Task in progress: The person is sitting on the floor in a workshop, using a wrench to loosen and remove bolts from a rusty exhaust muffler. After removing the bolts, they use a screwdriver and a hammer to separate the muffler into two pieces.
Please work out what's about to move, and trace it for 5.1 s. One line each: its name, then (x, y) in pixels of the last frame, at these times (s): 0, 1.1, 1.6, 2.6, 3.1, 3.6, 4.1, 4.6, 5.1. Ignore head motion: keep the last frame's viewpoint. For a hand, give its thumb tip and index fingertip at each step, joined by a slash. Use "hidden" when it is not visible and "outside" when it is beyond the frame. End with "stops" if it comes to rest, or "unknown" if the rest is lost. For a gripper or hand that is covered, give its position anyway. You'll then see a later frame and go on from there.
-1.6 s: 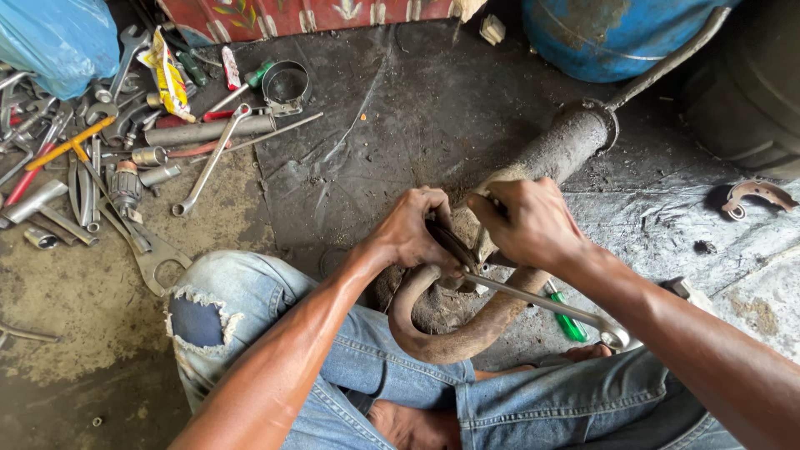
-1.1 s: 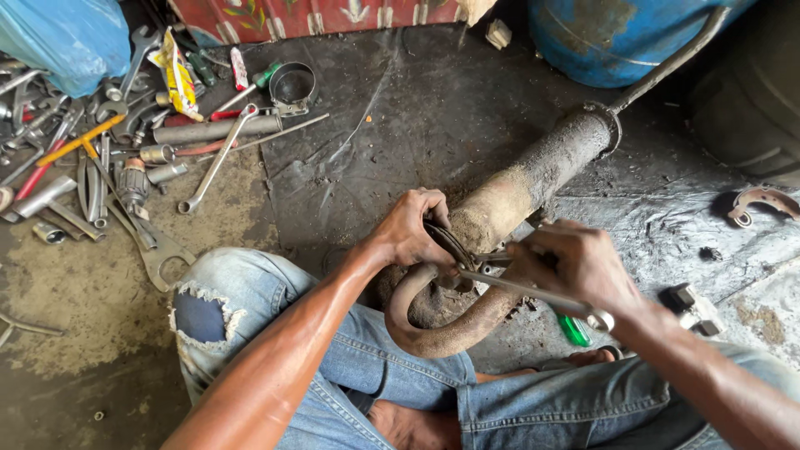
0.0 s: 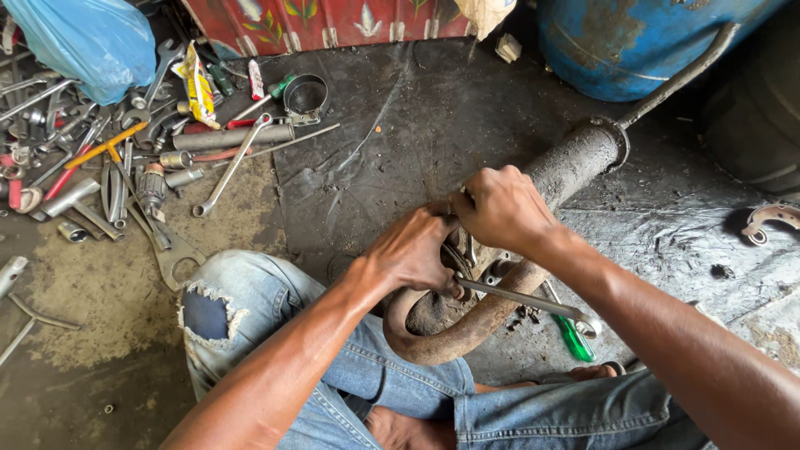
rusty exhaust muffler with curved pipe: (498, 238) (499, 213) (508, 209) (500, 229) (503, 193) (492, 207) (487, 228) (489, 208) (488, 229)
short silver wrench: (470, 245) (502, 241) (461, 241) (466, 235) (471, 246) (497, 237) (455, 232) (492, 268) (460, 231)
left hand: (445, 280)/(425, 257) (438, 277)/(434, 243) (454, 290)/(441, 243) (451, 291)/(440, 244) (457, 293)/(449, 250) (451, 277)/(437, 250) (445, 277)/(436, 244) (452, 286)/(436, 246) (444, 285)/(437, 246)
right hand: (452, 193)/(470, 208) (506, 221)/(516, 225) (441, 195)/(452, 210) (445, 206)/(480, 213) (465, 211)/(482, 231) (510, 220)/(516, 227) (433, 194)/(462, 208) (507, 261)/(509, 259) (437, 203)/(463, 213)

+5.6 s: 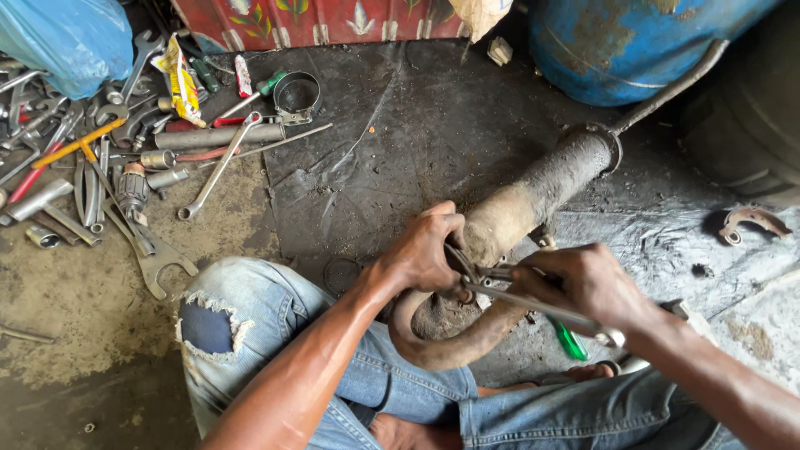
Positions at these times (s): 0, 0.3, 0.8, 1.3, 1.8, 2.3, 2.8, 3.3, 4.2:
rusty exhaust muffler with curved pipe: (506, 214) (505, 211) (509, 214) (504, 219) (504, 227) (501, 209) (501, 228) (500, 229) (516, 207)
long silver double ring wrench: (541, 306) (529, 296) (532, 297) (523, 292) (523, 291) (517, 285) stops
short silver wrench: (504, 273) (509, 240) (476, 243) (519, 250) (472, 233) (497, 256) (483, 234) (468, 229) (464, 241)
left hand: (464, 283)/(450, 253) (463, 286)/(450, 251) (464, 289)/(459, 242) (461, 286)/(450, 249) (462, 288)/(451, 247) (458, 282)/(444, 245) (458, 285)/(446, 248) (456, 280)/(446, 248) (456, 278)/(453, 233)
right hand: (518, 276)/(515, 276) (518, 225)/(521, 225) (461, 207)/(483, 223) (541, 232)/(535, 235) (450, 207)/(487, 221) (505, 247)/(510, 262) (480, 208)/(490, 217) (456, 197)/(477, 204) (448, 197)/(464, 213)

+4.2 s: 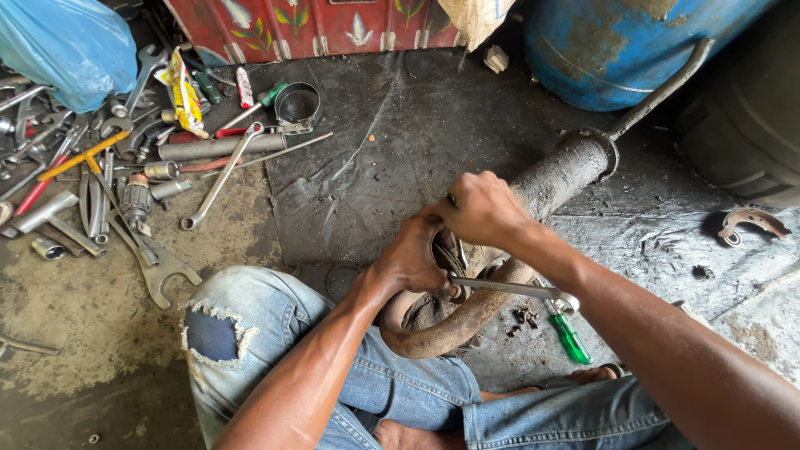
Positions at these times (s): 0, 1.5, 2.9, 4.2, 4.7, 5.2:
rusty exhaust muffler with curved pipe: (510, 212) (495, 222) (496, 219) (486, 220) (490, 234) (498, 220)
short silver wrench: (459, 246) (495, 265) (503, 252) (488, 229) (454, 237) (454, 243)
left hand: (452, 283)/(448, 239) (454, 286)/(438, 252) (456, 286)/(443, 256) (448, 282)/(442, 244) (448, 280)/(447, 240) (452, 284)/(445, 235)
right hand: (443, 203)/(459, 219) (510, 260)/(506, 263) (522, 245)/(520, 250) (502, 215)/(514, 220) (435, 203)/(460, 218) (437, 197)/(454, 215)

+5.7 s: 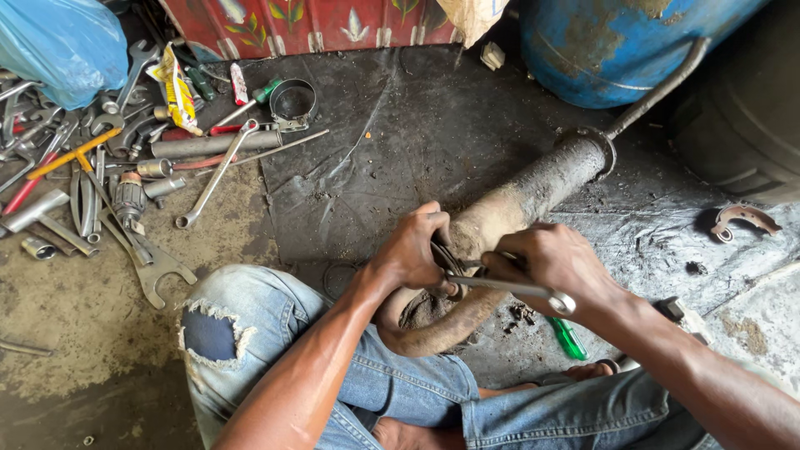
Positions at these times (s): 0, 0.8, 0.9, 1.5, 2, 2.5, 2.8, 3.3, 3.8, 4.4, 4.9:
rusty exhaust muffler with curved pipe: (491, 217) (492, 235) (495, 226) (488, 219) (495, 238) (485, 219) (487, 235) (493, 224) (493, 216) (490, 233) (490, 217)
long silver double ring wrench: (509, 286) (505, 283) (505, 284) (501, 282) (500, 280) (495, 275) (499, 275) (498, 277) (502, 283) (497, 276) (506, 286)
short silver wrench: (479, 262) (459, 238) (457, 240) (485, 242) (461, 240) (484, 254) (467, 238) (453, 236) (474, 261) (458, 232) (472, 264)
left hand: (455, 281)/(438, 250) (456, 285)/(448, 235) (450, 279)/(443, 231) (454, 285)/(441, 252) (450, 282)/(446, 245) (449, 281)/(437, 247) (444, 282)/(437, 249) (447, 275)/(437, 239) (451, 285)/(436, 249) stops
right hand: (492, 257)/(499, 267) (433, 200)/(462, 213) (434, 195)/(459, 218) (494, 234)/(504, 246) (444, 207)/(474, 226) (491, 242)/(506, 255) (462, 217)/(479, 224) (437, 197)/(451, 214) (486, 261)/(498, 265) (439, 208)/(469, 220) (485, 263)/(509, 273)

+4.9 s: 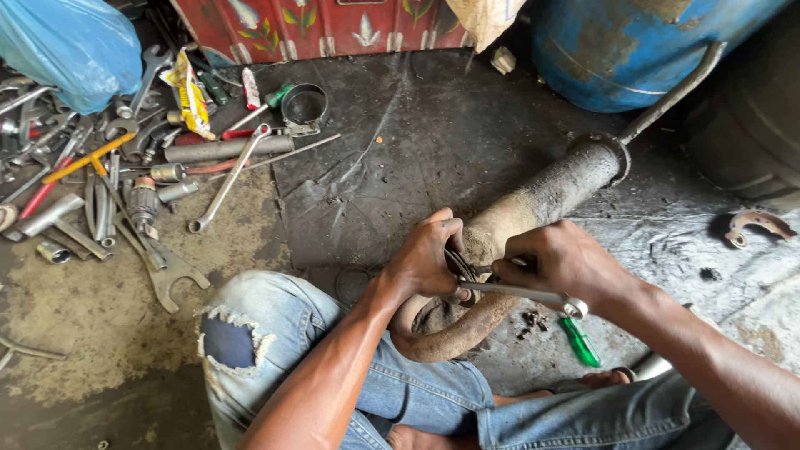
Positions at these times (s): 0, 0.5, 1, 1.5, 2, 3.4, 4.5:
rusty exhaust muffler with curved pipe: (505, 221) (500, 241) (508, 225) (499, 223) (501, 236) (504, 221) (506, 220)
long silver double ring wrench: (520, 291) (509, 287) (511, 286) (512, 284) (512, 285) (384, 218) (419, 237)
short silver wrench: (486, 269) (471, 241) (468, 244) (497, 254) (469, 238) (535, 235) hidden
left hand: (467, 293)/(452, 255) (457, 291)/(447, 257) (462, 290)/(456, 244) (458, 284)/(446, 254) (460, 281)/(454, 250) (426, 247)/(425, 239) (429, 253)/(435, 234)
right hand: (500, 267)/(525, 278) (460, 220)/(482, 224) (450, 208)/(471, 229) (510, 243)/(514, 250) (446, 214)/(477, 225) (533, 239)/(525, 238) (466, 264)/(463, 257)

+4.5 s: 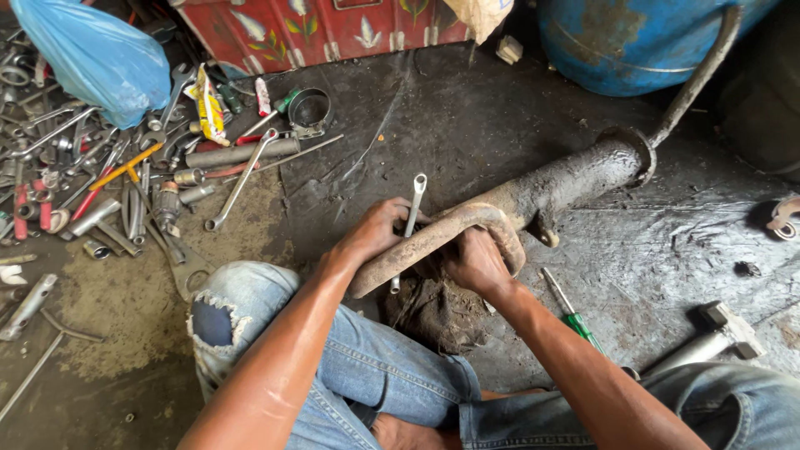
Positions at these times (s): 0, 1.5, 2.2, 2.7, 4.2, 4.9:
rusty exhaust muffler with curved pipe: (495, 212) (486, 223) (484, 227) (481, 224) (481, 225) (494, 238)
long silver double ring wrench: (409, 230) (406, 257) (401, 263) (401, 261) (404, 263) (414, 273)
left hand: (418, 246)/(425, 227) (407, 234)/(413, 209) (414, 232)/(417, 221) (415, 235)/(418, 222) (408, 244)/(416, 211) (411, 238)/(427, 230)
right hand: (453, 256)/(452, 249) (425, 181)/(438, 198) (421, 191)/(440, 206) (424, 196)/(426, 217) (416, 192)/(427, 204) (431, 228)/(442, 222)

